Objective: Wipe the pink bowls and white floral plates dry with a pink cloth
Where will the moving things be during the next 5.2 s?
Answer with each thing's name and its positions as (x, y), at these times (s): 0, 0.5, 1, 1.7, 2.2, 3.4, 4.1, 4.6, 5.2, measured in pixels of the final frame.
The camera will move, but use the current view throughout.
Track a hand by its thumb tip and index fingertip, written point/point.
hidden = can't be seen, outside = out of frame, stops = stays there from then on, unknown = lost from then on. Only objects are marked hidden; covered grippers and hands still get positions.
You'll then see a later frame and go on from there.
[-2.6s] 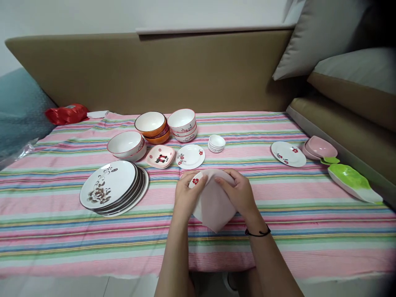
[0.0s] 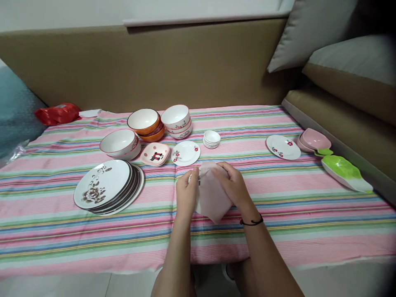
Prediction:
white plate with red flowers: (207, 190) (208, 191) (208, 195) (207, 194) (208, 193) (206, 199) (202, 182) (192, 175) (206, 205)
pink cloth: (214, 195) (216, 195) (217, 194) (215, 198) (215, 197) (215, 200) (213, 190) (206, 187) (213, 205)
left hand: (198, 168)/(196, 184) (203, 171)/(201, 183) (201, 168)/(196, 187) (196, 169)/(194, 184) (197, 169)/(196, 184) (195, 169)/(193, 184) (178, 165)/(185, 169) (164, 170)/(173, 165) (200, 175)/(204, 181)
right hand: (215, 168)/(213, 172) (218, 168)/(212, 168) (216, 168)/(229, 182) (209, 175)/(210, 175) (207, 173)/(216, 176) (208, 179)/(215, 182) (212, 171)/(216, 176) (198, 178)/(205, 168) (199, 187)/(213, 188)

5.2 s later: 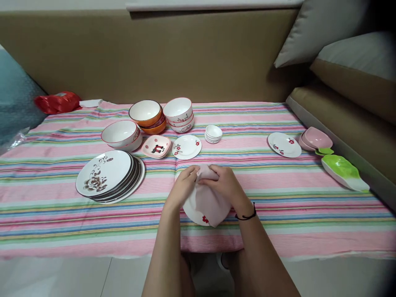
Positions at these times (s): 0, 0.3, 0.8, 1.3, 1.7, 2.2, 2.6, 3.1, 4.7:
white plate with red flowers: (205, 196) (208, 170) (206, 187) (200, 169) (207, 191) (200, 170) (204, 182) (197, 169) (207, 176)
pink cloth: (212, 197) (213, 178) (213, 190) (209, 186) (212, 193) (211, 182) (214, 185) (210, 183) (216, 193)
left hand: (201, 168)/(204, 174) (186, 155)/(197, 153) (198, 164)/(204, 173) (177, 154)/(185, 154) (203, 167)/(205, 179) (179, 155)/(186, 155) (191, 161)/(196, 164) (176, 154)/(181, 153) (186, 159)/(192, 158)
right hand: (198, 179)/(212, 181) (219, 158)/(220, 156) (208, 168)/(216, 170) (208, 169)/(212, 165) (204, 172)/(217, 175) (215, 162)/(219, 172) (217, 162)/(230, 175) (214, 161)/(218, 171) (223, 166)/(222, 175)

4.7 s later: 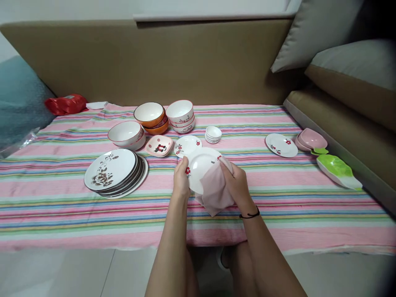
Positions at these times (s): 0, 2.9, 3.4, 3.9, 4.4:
white plate with red flowers: (207, 172) (209, 211) (209, 210) (210, 211) (210, 218)
pink cloth: (215, 189) (218, 213) stops
left hand: (188, 156)/(193, 156) (195, 185)/(199, 196) (194, 186)/(199, 196) (195, 187)/(200, 197) (201, 204)/(203, 208)
right hand: (222, 164)/(221, 172) (222, 197)/(221, 200) (224, 195)/(222, 201) unknown

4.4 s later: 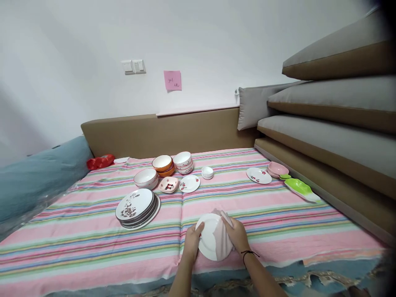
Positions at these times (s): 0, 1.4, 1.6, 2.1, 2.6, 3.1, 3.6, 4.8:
left hand: (205, 222)/(207, 229) (200, 221)/(204, 228) (200, 221)/(204, 226) (201, 223)/(205, 222) (203, 223)/(206, 231) (202, 223)/(202, 235) (203, 223)/(207, 232) (204, 224)/(208, 233)
right hand: (223, 217)/(223, 226) (221, 220)/(224, 227) (222, 219)/(224, 227) (230, 222)/(228, 215) (215, 228)/(215, 211) (220, 227)/(217, 210) (224, 224)/(223, 220) (224, 227)/(231, 233)

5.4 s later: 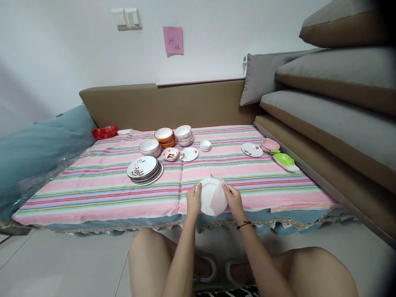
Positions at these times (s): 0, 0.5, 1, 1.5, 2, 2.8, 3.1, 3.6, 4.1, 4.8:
white plate with red flowers: (212, 196) (221, 233) (217, 253) (217, 259) (213, 254) (222, 261) (213, 253) (203, 226) (208, 232) (216, 239)
pink cloth: (219, 198) (242, 229) (225, 249) (229, 260) (224, 247) (234, 260) (223, 247) (209, 219) (212, 239) (224, 235)
left hand: (201, 183)/(200, 193) (202, 208)/(200, 223) (205, 219)/(199, 237) (217, 232)/(208, 243) (206, 224)/(196, 239) (214, 230)/(212, 212) (204, 222)/(203, 230) (180, 213)/(180, 213) (192, 215)/(190, 223) (195, 212)/(197, 213)
right hand: (224, 185)/(219, 188) (245, 215)/(236, 196) (215, 229)/(213, 206) (213, 237)/(219, 226) (231, 223)/(232, 221) (222, 228)/(221, 226) (230, 219)/(230, 213) (228, 228)/(231, 232) (234, 220)/(233, 215) (235, 217)/(234, 203)

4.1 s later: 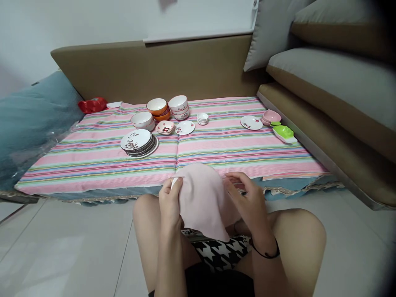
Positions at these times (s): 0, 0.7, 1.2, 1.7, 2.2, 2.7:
white plate with red flowers: (198, 194) (206, 199) (207, 202) (205, 199) (213, 207) (206, 200)
pink cloth: (202, 199) (214, 196) (214, 203) (215, 205) (226, 209) (215, 202)
left hand: (183, 179)/(181, 187) (186, 177)/(188, 179) (188, 177)/(190, 182) (185, 176)/(187, 179) (201, 178)/(194, 196) (189, 175)/(186, 192)
right hand: (224, 182)/(224, 179) (225, 180)/(226, 169) (223, 182)/(215, 179) (216, 186)/(213, 172) (220, 187)/(221, 189) (220, 178)/(213, 176)

